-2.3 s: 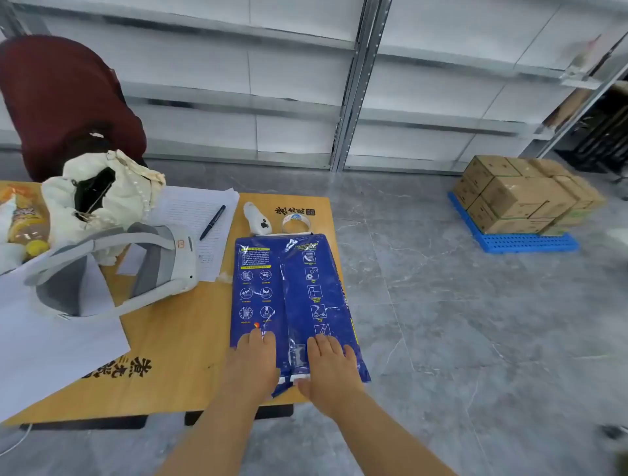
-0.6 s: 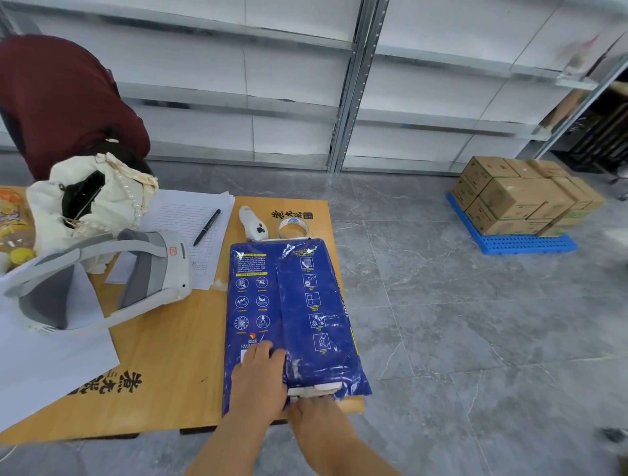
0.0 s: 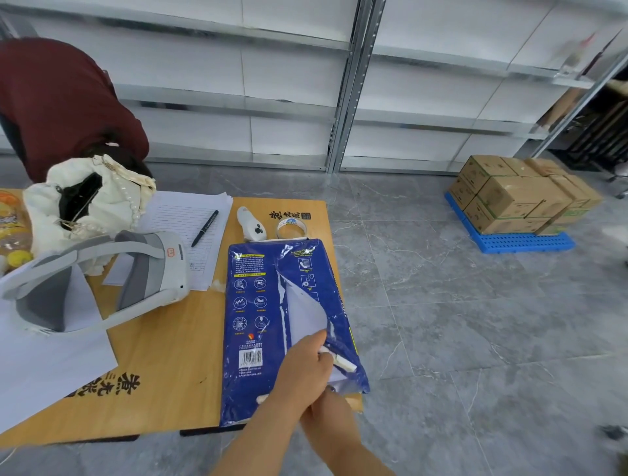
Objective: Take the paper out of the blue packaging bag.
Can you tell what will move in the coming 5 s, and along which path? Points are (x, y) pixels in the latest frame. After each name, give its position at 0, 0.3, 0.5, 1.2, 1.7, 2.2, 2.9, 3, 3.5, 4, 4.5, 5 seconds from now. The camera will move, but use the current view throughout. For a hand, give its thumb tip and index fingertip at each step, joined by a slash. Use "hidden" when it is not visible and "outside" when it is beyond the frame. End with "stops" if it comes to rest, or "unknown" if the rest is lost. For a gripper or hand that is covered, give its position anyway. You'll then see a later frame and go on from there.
stack of white paper: (297, 322) (297, 322) (297, 322) (297, 322) (297, 322) (292, 324) (311, 338) (315, 341) (326, 346) (333, 414) hidden hidden
left hand: (323, 347)/(327, 339) (329, 348)/(334, 333) (302, 389)/(301, 373) (216, 353)/(205, 328) (224, 416)/(242, 371) (245, 357)/(240, 368) (252, 358)/(238, 376) (245, 358)/(236, 380) (245, 375)/(234, 379) (240, 406)/(237, 397) outside outside
right hand: (297, 393)/(293, 401) (345, 335)/(339, 326) (338, 360)/(332, 349) (348, 361)/(350, 357) (355, 356)/(351, 352) (337, 353)/(342, 348) (346, 375)/(340, 366) (347, 375)/(342, 366) (340, 357)/(340, 350) (349, 382)/(348, 377) outside outside

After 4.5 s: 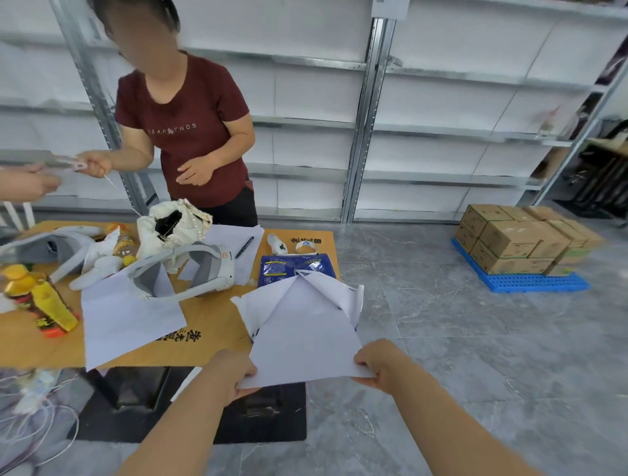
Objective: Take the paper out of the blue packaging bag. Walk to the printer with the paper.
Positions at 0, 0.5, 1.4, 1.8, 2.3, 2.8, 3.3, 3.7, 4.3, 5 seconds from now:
stack of white paper: (303, 332) (296, 371) outside hidden hidden hidden hidden hidden hidden hidden
left hand: (256, 373)/(252, 371) (231, 373)/(222, 369) outside unknown
right hand: (357, 366)/(354, 359) (364, 364)/(354, 353) (123, 360)/(96, 364) outside unknown

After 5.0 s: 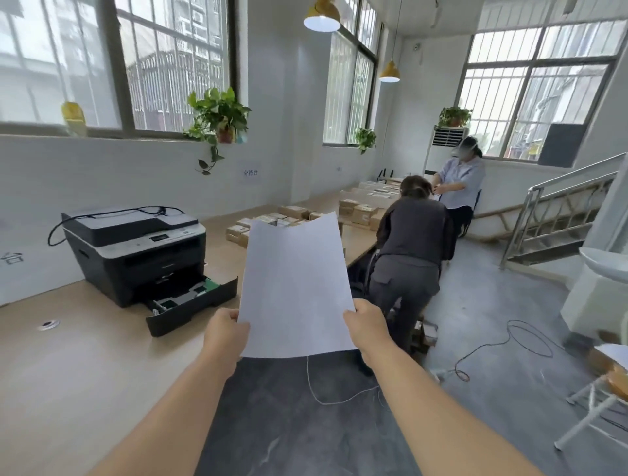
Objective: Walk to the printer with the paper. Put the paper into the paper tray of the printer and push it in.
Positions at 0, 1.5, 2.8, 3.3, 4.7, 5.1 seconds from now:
stack of white paper: (295, 289) (208, 232) (200, 269) (211, 292) (201, 282) (196, 282)
left hand: (244, 323)/(251, 317) (187, 250)/(184, 249) (191, 293)/(191, 284) (198, 311)/(194, 304) (185, 304)/(181, 298) (176, 303)/(177, 305)
right hand: (350, 316)/(341, 319) (240, 239)/(237, 242) (232, 280)/(228, 276) (235, 299)/(232, 298) (237, 283)/(226, 276) (232, 280)/(228, 282)

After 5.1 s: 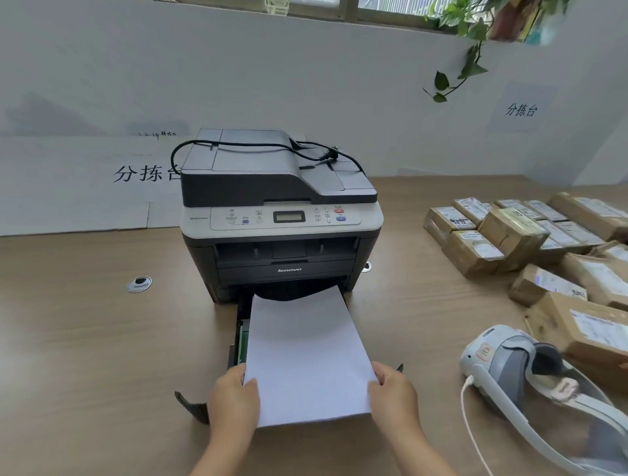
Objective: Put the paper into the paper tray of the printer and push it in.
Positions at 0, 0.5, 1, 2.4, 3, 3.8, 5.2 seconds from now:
stack of white paper: (306, 351) (298, 329) (295, 327) (294, 324) stops
black printer paper tray: (240, 353) (240, 353) (240, 353) (240, 353) (240, 353) (240, 353) (290, 330)
left hand: (245, 385)/(252, 380) (246, 346)/(251, 335) (245, 342)/(247, 328) (277, 357)/(268, 356) (265, 359)/(250, 347) (249, 346)/(244, 332) (278, 365)/(290, 392)
right hand: (381, 395)/(368, 395) (360, 353)/(347, 337) (357, 346)/(349, 332) (342, 351)/(340, 354) (357, 344)/(348, 333) (355, 344)/(347, 332) (336, 357)/(337, 373)

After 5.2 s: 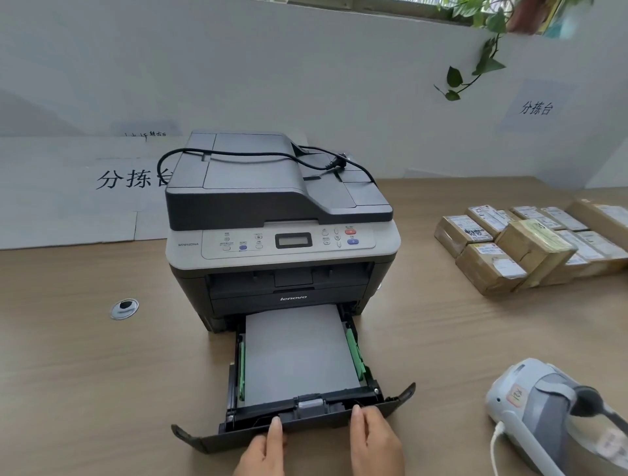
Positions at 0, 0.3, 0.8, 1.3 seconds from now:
stack of white paper: (296, 353) (294, 331) (291, 316) hidden
black printer paper tray: (297, 383) (294, 351) (292, 324) (294, 317)
left hand: (282, 416)/(297, 451) (267, 365)/(284, 387) (268, 336)/(279, 341) (262, 318)/(268, 325)
right hand: (350, 408)/(352, 428) (343, 364)/(342, 376) (336, 323)/(332, 326) (337, 353)/(332, 336)

